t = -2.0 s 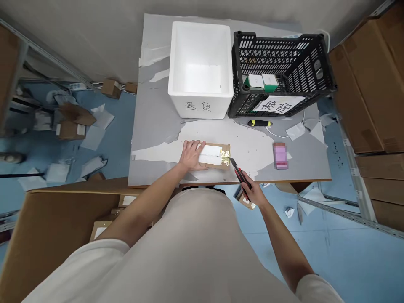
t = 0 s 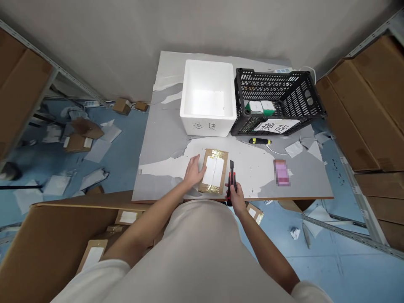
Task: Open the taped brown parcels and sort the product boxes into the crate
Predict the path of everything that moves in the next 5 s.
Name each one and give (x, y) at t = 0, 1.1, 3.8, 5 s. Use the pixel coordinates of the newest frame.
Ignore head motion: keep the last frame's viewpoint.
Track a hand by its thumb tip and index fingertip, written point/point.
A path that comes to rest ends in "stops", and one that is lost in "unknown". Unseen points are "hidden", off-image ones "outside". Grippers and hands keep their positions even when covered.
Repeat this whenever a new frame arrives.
red and black utility knife: (231, 181) (240, 178) (241, 182) (227, 172)
left hand: (205, 166)/(200, 154) (213, 184)/(210, 158) (198, 185)/(197, 180) (202, 184)/(209, 180)
right hand: (231, 185)/(230, 183) (242, 183)/(241, 175) (242, 184)/(237, 182) (235, 173)/(230, 172)

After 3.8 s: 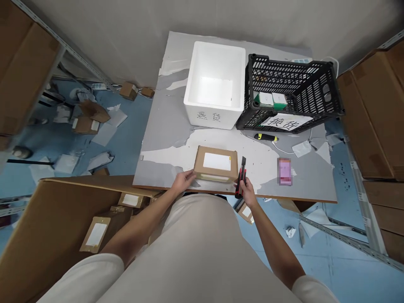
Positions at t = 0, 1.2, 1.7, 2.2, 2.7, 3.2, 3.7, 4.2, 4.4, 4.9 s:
red and black utility knife: (241, 177) (228, 165) (265, 174) (247, 178) (248, 182) (261, 196) (231, 168) (240, 168) (239, 159) (241, 173)
left hand: (197, 176)/(196, 170) (202, 175)/(209, 172) (207, 175)/(211, 168) (215, 179)/(219, 151) (216, 177)/(219, 151) (218, 169)/(211, 145) (208, 171)/(202, 156) (201, 153)/(194, 150) (199, 162)/(193, 149) (213, 175)/(212, 148)
right hand: (242, 179)/(238, 177) (235, 167)/(231, 166) (266, 182)/(265, 177) (248, 183)/(250, 173) (250, 184)/(247, 174) (259, 197)/(259, 188) (231, 171)/(229, 171) (239, 167)/(237, 167) (240, 162)/(239, 161) (241, 174)/(239, 176)

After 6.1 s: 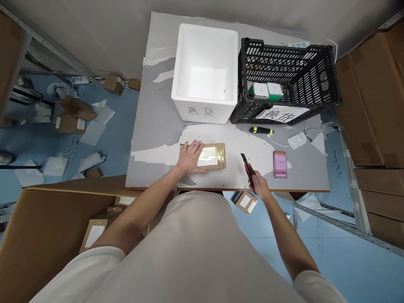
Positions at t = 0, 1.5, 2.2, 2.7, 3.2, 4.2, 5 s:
taped brown cardboard parcel: (205, 157) (203, 159) (203, 159) (202, 163) (202, 164) (202, 160) (197, 132)
red and black utility knife: (249, 172) hidden hidden (225, 185) stops
green and white product box: hidden (191, 162) (191, 162) (191, 162) (192, 161) (194, 157) (202, 189)
left hand: (206, 170)/(204, 146) (184, 174)/(186, 151) (196, 168)/(197, 169) (192, 178)/(181, 150) (192, 177)/(180, 148) (192, 174)/(184, 152) (197, 177)/(190, 151)
right hand: (251, 176)/(248, 175) (216, 169)/(211, 160) (211, 164)/(209, 165) (225, 164)/(225, 153) unknown

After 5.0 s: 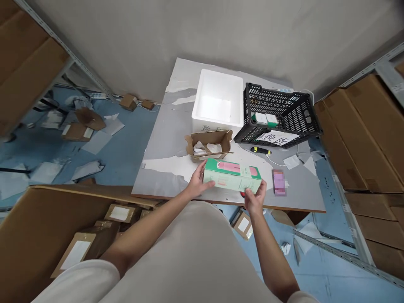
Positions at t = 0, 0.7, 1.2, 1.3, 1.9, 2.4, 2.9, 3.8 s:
green and white product box: (232, 176) (215, 177) (214, 177) (215, 177) (217, 176) (215, 173) (216, 178) (217, 180)
left hand: (213, 180)/(206, 159) (216, 186)/(211, 162) (216, 189)/(214, 168) (217, 189)/(214, 168) (217, 188)/(213, 177) (215, 184)/(211, 167) (217, 192)/(214, 168) (218, 187)/(218, 172)
right hand: (247, 187)/(255, 176) (213, 185)/(211, 171) (226, 185)/(218, 179) (225, 187)/(216, 182) (225, 184)/(220, 186) (228, 179)/(218, 172) (219, 187)/(218, 166) (225, 185)/(213, 175)

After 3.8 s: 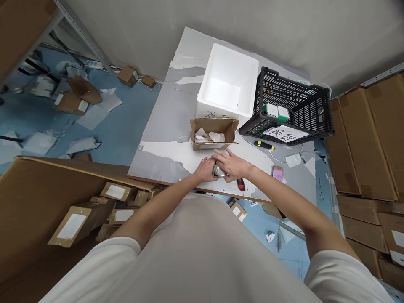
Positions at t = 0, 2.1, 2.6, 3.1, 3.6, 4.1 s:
green and white product box: (218, 171) (242, 175) (242, 175) (242, 175) (215, 169) (217, 169)
cream bottle with silver lid: (218, 171) (250, 152) (248, 154) (244, 155) (234, 163) (224, 167)
left hand: (218, 178)/(218, 163) (221, 171)/(226, 163) (229, 179)/(225, 160) (211, 165)/(228, 169) (222, 180)/(220, 156) (220, 179)/(218, 159)
right hand: (226, 177)/(214, 165) (281, 134)/(268, 114) (274, 131)/(269, 121) (271, 137)/(265, 126) (244, 172)/(253, 161) (218, 172)/(228, 165)

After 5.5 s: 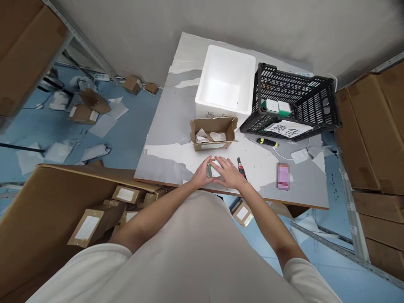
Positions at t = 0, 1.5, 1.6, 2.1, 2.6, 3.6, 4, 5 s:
taped brown cardboard parcel: (213, 134) (213, 133) (214, 132) (213, 136) (211, 139) (239, 176) (278, 224) (259, 247)
green and white product box: (214, 169) (328, 104) (328, 93) (292, 114) stops
left hand: (220, 179)/(212, 157) (201, 147)/(204, 146) (199, 148)/(203, 149) (198, 153)/(200, 146) (200, 159)/(194, 148) (222, 191)/(219, 173) (262, 227)/(264, 211) (248, 226)/(253, 219)
right hand: (214, 179)/(210, 164) (338, 113)/(370, 90) (335, 95)/(361, 82) (284, 117)/(294, 110) (239, 149)/(241, 139) (237, 201)/(251, 195) (270, 251)/(281, 241) (272, 277)/(271, 265)

